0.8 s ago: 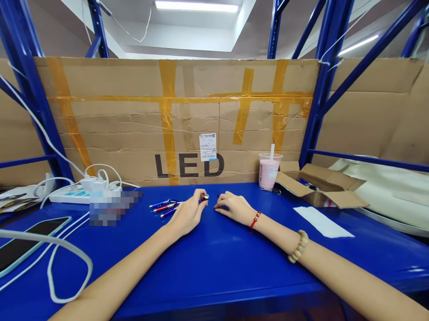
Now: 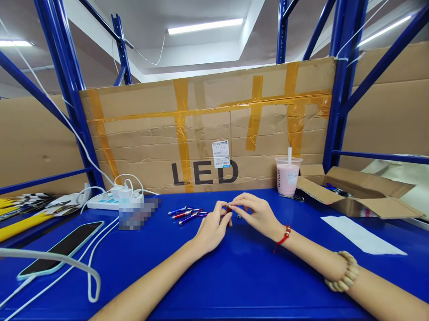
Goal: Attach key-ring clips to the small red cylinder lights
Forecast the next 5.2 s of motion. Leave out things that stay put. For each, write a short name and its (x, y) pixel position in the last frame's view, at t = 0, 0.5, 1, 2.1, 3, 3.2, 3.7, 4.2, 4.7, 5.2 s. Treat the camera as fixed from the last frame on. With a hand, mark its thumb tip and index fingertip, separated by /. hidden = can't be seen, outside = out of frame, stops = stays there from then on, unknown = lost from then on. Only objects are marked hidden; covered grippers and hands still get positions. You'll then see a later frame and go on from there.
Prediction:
small red cylinder light: (227, 209) (221, 207) (222, 210) (225, 212) (232, 220) (232, 221) (233, 228) (231, 224) (231, 220) (231, 219)
small silver metal piece: hidden hidden (235, 221) (233, 206) (238, 219) (238, 220) (240, 227) (238, 222) (237, 218) (236, 217)
left hand: (230, 213)/(231, 210) (224, 210)/(223, 207) (225, 213)/(224, 210) (228, 216)/(230, 214) (232, 221)/(236, 223) (232, 221)/(236, 224) (233, 230)/(236, 229) (231, 226)/(235, 225) (230, 222)/(236, 218) (231, 222)/(236, 218)
right hand: (234, 208)/(230, 206) (233, 212)/(230, 208) (237, 219)/(235, 219) (236, 207)/(234, 206) (238, 218)/(237, 218) (239, 220)/(239, 220) (239, 226)/(241, 226) (237, 223)/(240, 228) stops

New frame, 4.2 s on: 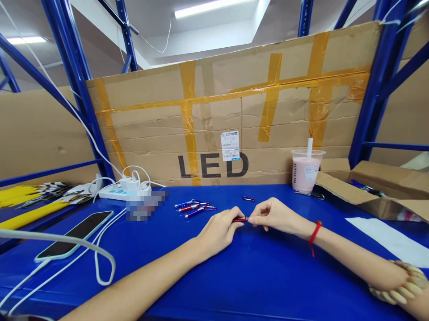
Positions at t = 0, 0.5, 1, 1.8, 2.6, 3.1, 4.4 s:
small red cylinder light: (240, 219) (239, 216) (238, 215) (239, 217) (236, 205) (239, 211) (207, 188)
small silver metal piece: (247, 218) (246, 215) (245, 214) (246, 218) (242, 205) (244, 211) (207, 187)
left hand: (241, 222)/(245, 221) (239, 219)/(246, 215) (240, 219)/(246, 215) (241, 220)/(247, 218) (237, 208)/(244, 205) (239, 213)/(247, 211) (205, 190)/(205, 189)
right hand: (248, 220)/(250, 225) (245, 218)/(250, 223) (245, 218)/(250, 222) (245, 219)/(248, 222) (249, 211)/(242, 203) (251, 213)/(245, 210) (209, 188)/(212, 189)

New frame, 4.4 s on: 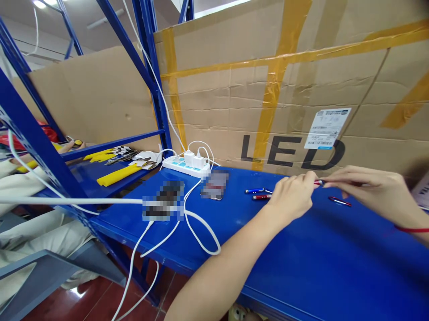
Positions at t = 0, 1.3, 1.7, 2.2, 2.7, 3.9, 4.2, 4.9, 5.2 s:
small red cylinder light: (316, 183) (357, 224) (362, 231) (351, 227) (361, 227) (360, 229) (360, 226) (365, 225) (369, 231)
small silver metal piece: (322, 183) (369, 226) (375, 234) (370, 228) hidden hidden hidden (385, 229) (389, 235)
left hand: (313, 186)/(310, 184) (370, 229)/(358, 231) (376, 236)/(361, 237) (371, 233)/(362, 230) (385, 235)/(373, 233) (364, 233)/(377, 239) (368, 228)/(375, 236) (376, 229)/(369, 236) (378, 234)/(371, 241)
right hand: (332, 186)/(327, 187) (379, 227)/(371, 228) (384, 236)/(369, 235) (383, 233)/(366, 232) (385, 232)/(373, 236) (383, 233)/(383, 251) (383, 231)/(376, 241) (401, 228)/(384, 225) (401, 234)/(389, 234)

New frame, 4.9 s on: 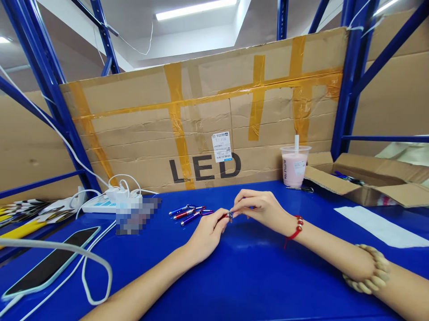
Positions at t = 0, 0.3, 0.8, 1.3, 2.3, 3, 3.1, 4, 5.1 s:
left hand: (228, 217)/(232, 223) (229, 220)/(232, 227) (228, 222)/(228, 225) (227, 220)/(235, 219) (229, 223)/(228, 228) (229, 223)/(224, 225) (229, 223)/(224, 225) (227, 215)/(232, 213) (227, 216)/(231, 218)
right hand: (235, 211)/(232, 212) (236, 215)/(236, 217) (230, 219)/(233, 222) (230, 218)/(233, 223) (235, 218)/(235, 221) (233, 220)/(235, 219) (233, 219)/(235, 218) (230, 214)/(234, 215) (232, 216)/(234, 214)

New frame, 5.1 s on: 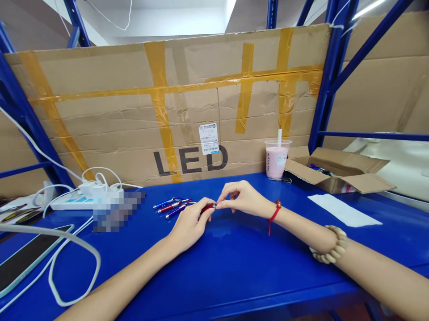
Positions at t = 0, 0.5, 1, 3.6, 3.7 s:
small red cylinder light: (208, 207) (210, 212) (209, 215) (215, 198) (216, 198)
smartphone in light blue case: (28, 259) (28, 259) (28, 259) outside outside
left hand: (212, 208)/(217, 209) (215, 213)/(215, 215) (215, 214)/(215, 215) outside (19, 266)/outside
right hand: (216, 207)/(219, 205) (218, 211)/(221, 213) (219, 215)/(221, 215) (214, 206)/(217, 209) (214, 206)/(218, 210)

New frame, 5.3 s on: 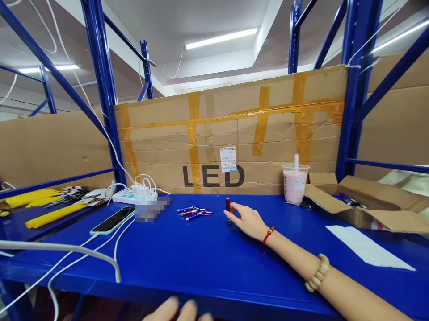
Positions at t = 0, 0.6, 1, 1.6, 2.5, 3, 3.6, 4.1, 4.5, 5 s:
small silver metal piece: hidden hidden hidden hidden (231, 222) (231, 217) (231, 210) (237, 202) (237, 199) (233, 206)
right hand: (227, 211)/(230, 215) (231, 212)/(232, 214) (229, 220)/(229, 211) (230, 221)/(229, 218) (232, 223)/(234, 221) (230, 218)/(232, 218) (231, 211)/(231, 217) (238, 199)/(235, 201) (238, 200)/(235, 198) (233, 205)/(233, 206)

